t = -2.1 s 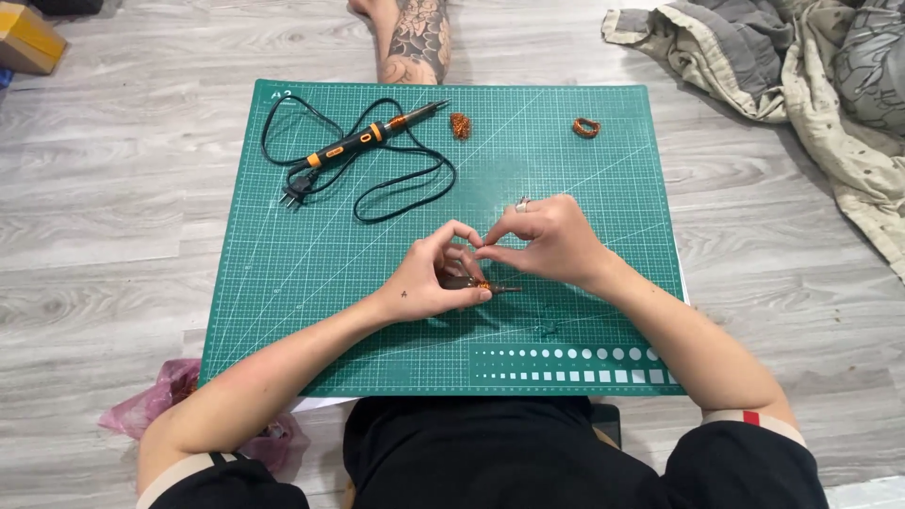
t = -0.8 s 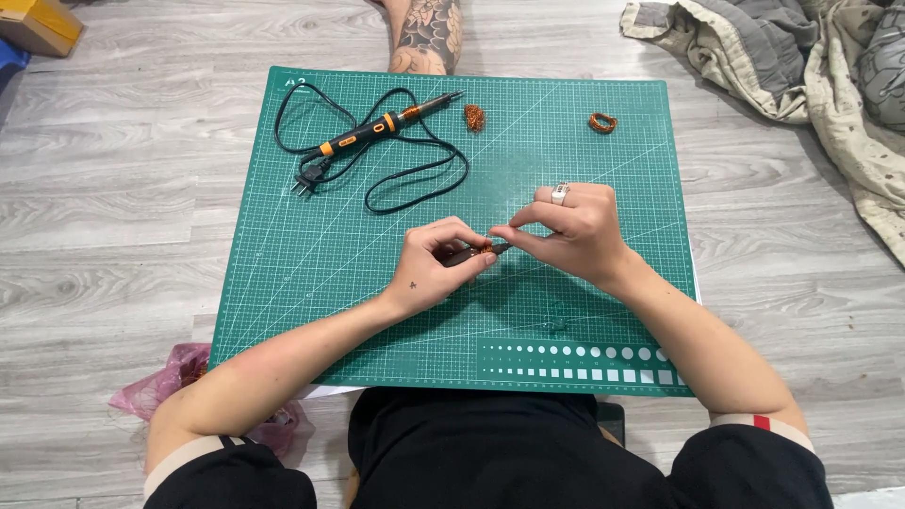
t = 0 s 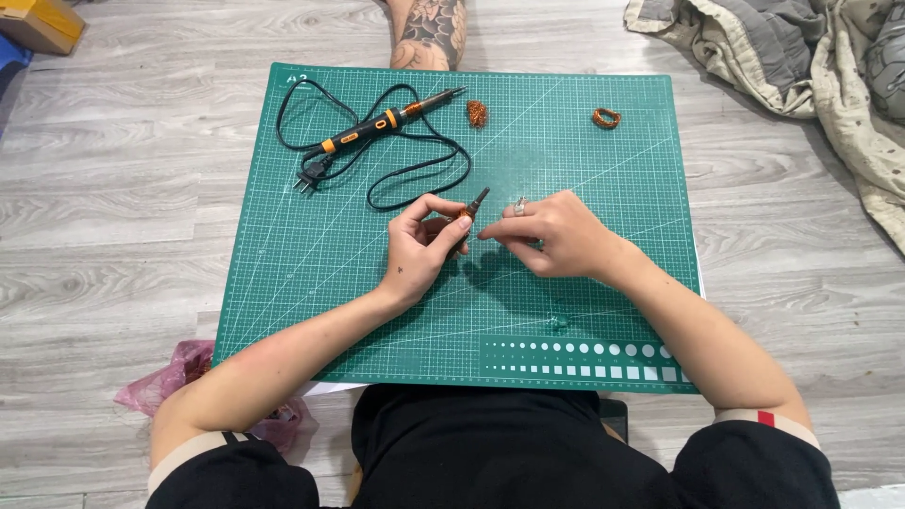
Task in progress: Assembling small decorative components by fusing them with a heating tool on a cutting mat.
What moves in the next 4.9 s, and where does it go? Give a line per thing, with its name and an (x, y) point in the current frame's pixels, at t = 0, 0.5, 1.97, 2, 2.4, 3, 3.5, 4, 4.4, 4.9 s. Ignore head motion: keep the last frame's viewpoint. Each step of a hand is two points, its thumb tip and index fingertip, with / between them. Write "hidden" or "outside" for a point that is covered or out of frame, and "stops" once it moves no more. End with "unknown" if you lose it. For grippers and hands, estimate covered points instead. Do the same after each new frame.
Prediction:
small dark metal tool wrapped with copper wire: (467, 216) (485, 257) (468, 224) (469, 224) (487, 267) (491, 273) (492, 266) (487, 252) (485, 248) (485, 241)
left hand: (467, 220)/(467, 210) (495, 262)/(491, 252) (466, 215)/(466, 216) (466, 216)/(467, 217) (492, 268)/(491, 263) (494, 280)/(495, 270) (492, 272)/(493, 263) (496, 259)/(497, 249) (493, 256)/(494, 247) (485, 240)/(490, 232)
right hand: (502, 232)/(494, 241) (498, 236)/(498, 236) (505, 245)/(507, 255) (506, 245)/(507, 255) (500, 243)/(498, 249) (492, 234)/(502, 242) (492, 238)/(510, 238) (497, 229)/(510, 234) (499, 231)/(510, 235) (499, 223)/(502, 229)

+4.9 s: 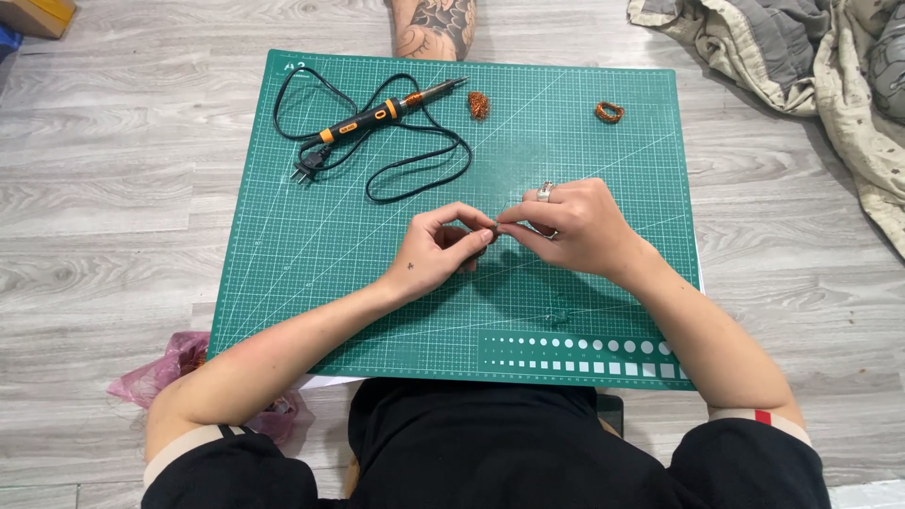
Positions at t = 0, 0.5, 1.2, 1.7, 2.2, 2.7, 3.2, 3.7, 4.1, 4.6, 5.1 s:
small dark metal tool wrapped with copper wire: (488, 235) (483, 233) (490, 264) (493, 264) (481, 230) (477, 217) stops
left hand: (488, 234)/(494, 226) (489, 238)/(490, 229) (506, 272)/(498, 263) (507, 275)/(497, 263) (484, 236)/(487, 223) (479, 223)/(479, 211) stops
right hand: (503, 217)/(506, 223) (505, 219)/(505, 224) (513, 220)/(503, 231) (514, 222)/(500, 229) (499, 228)/(504, 234) (498, 235)/(501, 235) (500, 244)/(493, 243) (539, 201)/(539, 197) (504, 207)/(505, 212) (506, 218)/(495, 221) (496, 215)/(498, 210)

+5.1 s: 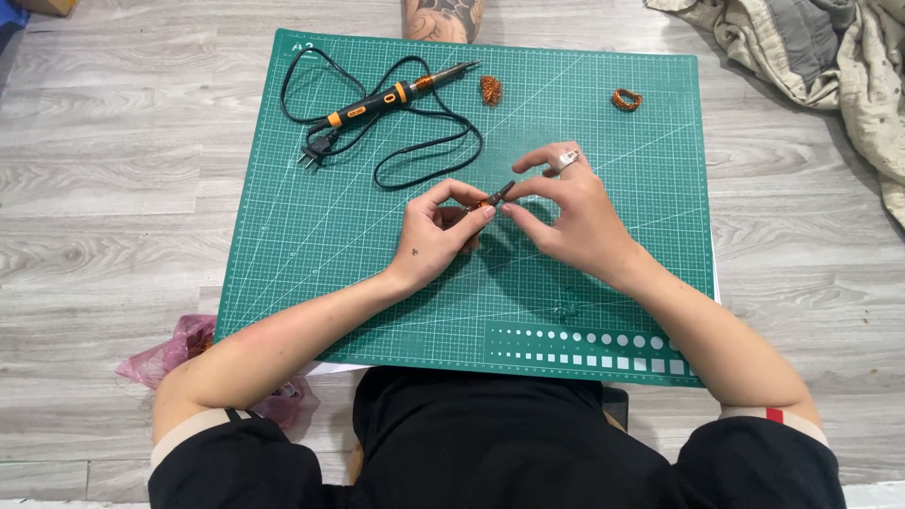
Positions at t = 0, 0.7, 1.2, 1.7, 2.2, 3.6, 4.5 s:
small dark metal tool wrapped with copper wire: (486, 204) (487, 206) (483, 203) (480, 203) (484, 208) (491, 254) (500, 264)
left hand: (489, 212)/(487, 200) (491, 211)/(488, 200) (487, 205)/(484, 196) (481, 204)/(480, 197) (485, 206)/(487, 197) (505, 263)/(503, 256) (513, 273)/(508, 265)
right hand: (507, 205)/(509, 200) (501, 269)/(503, 278) (500, 219)/(496, 217) (508, 212)/(497, 210) (501, 227)/(488, 227) (510, 236)/(516, 234) (507, 222)/(522, 223)

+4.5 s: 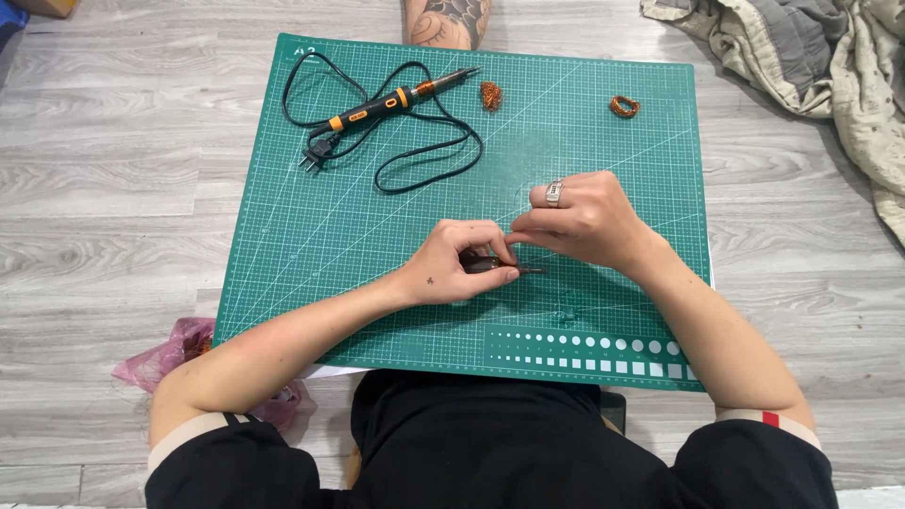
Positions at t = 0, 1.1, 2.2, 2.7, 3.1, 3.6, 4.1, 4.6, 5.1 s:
small dark metal tool wrapped with copper wire: (501, 266) (498, 244) (495, 230) (501, 258) (501, 256) (496, 231) (489, 222) (502, 254) (509, 263)
left hand: (514, 275)/(509, 268) (509, 247)/(508, 239) (497, 231)/(497, 221) (507, 262)/(506, 252) (515, 263)/(507, 242) (500, 234)/(498, 227) (490, 228)/(492, 214) (510, 260)/(509, 251) (515, 276)/(509, 242)
right hand: (508, 225)/(522, 226) (515, 210)/(522, 219) (516, 237)/(505, 235) (514, 229)/(516, 226) (509, 223)/(514, 230) (510, 221)/(516, 227) (517, 232)/(511, 235) (520, 227)/(522, 227) (510, 224)/(528, 227)

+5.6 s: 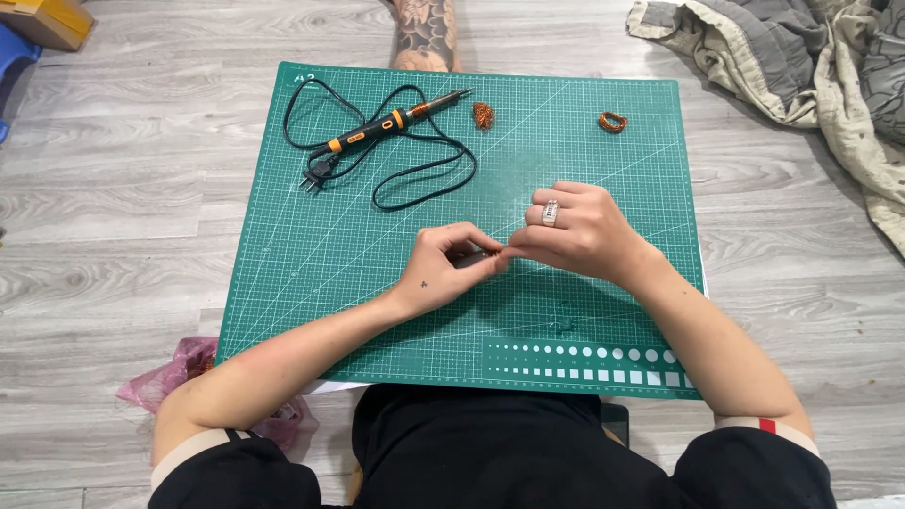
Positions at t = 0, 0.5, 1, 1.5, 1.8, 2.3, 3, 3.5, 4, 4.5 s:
small dark metal tool wrapped with copper wire: (492, 254) (484, 233) (497, 270) (500, 288) (502, 288) (489, 263) (490, 241) (491, 243) (499, 275) (501, 293)
left hand: (499, 259)/(500, 250) (481, 233)/(487, 224) (501, 273)/(501, 264) (507, 292)/(505, 283) (510, 296)/(506, 287) (506, 267)/(495, 246) (489, 242)/(490, 235) (487, 249)/(491, 238) (503, 280)/(505, 269) (509, 305)/(509, 259)
right hand: (500, 239)/(518, 239) (501, 242)/(504, 248) (502, 238)/(514, 239) (497, 243)/(510, 247) (498, 246)/(510, 249) (502, 243)/(514, 247) (507, 248)/(508, 251) (508, 239)/(511, 243) (510, 253)/(513, 252) (506, 266)/(520, 262)

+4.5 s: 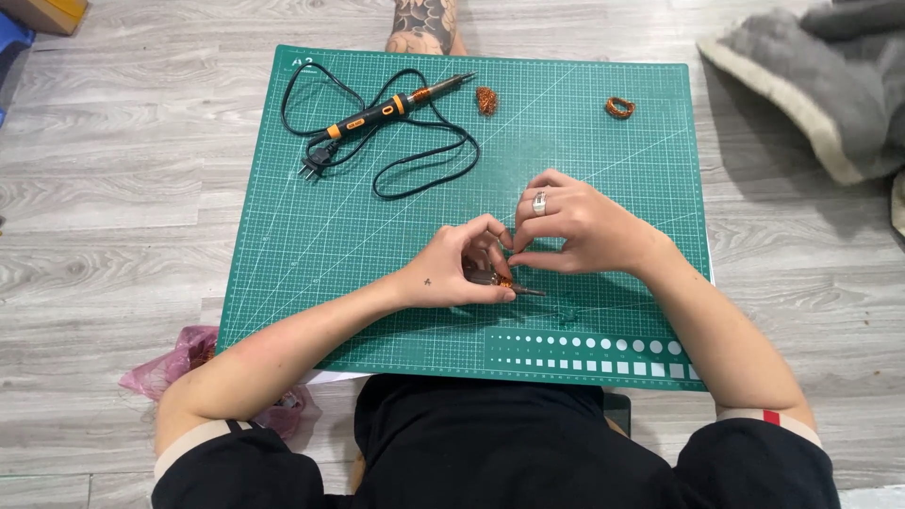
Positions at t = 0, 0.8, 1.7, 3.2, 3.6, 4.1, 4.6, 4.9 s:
small dark metal tool wrapped with copper wire: (503, 283) (505, 284) (504, 266) (498, 245) (501, 249) (491, 227) (489, 224) (494, 232)
left hand: (511, 294)/(511, 248) (509, 296)/(509, 273) (508, 271)/(502, 262) (495, 247)/(489, 241) (500, 251)/(498, 245) (482, 222)/(491, 218) (482, 221)/(487, 216) (490, 234)/(488, 226)
right hand: (508, 255)/(523, 251) (516, 222)/(521, 218) (524, 204)/(525, 210) (522, 244)/(509, 251) (518, 243)/(511, 242) (514, 232)/(505, 234) (512, 236)/(503, 239) (514, 238)/(512, 239)

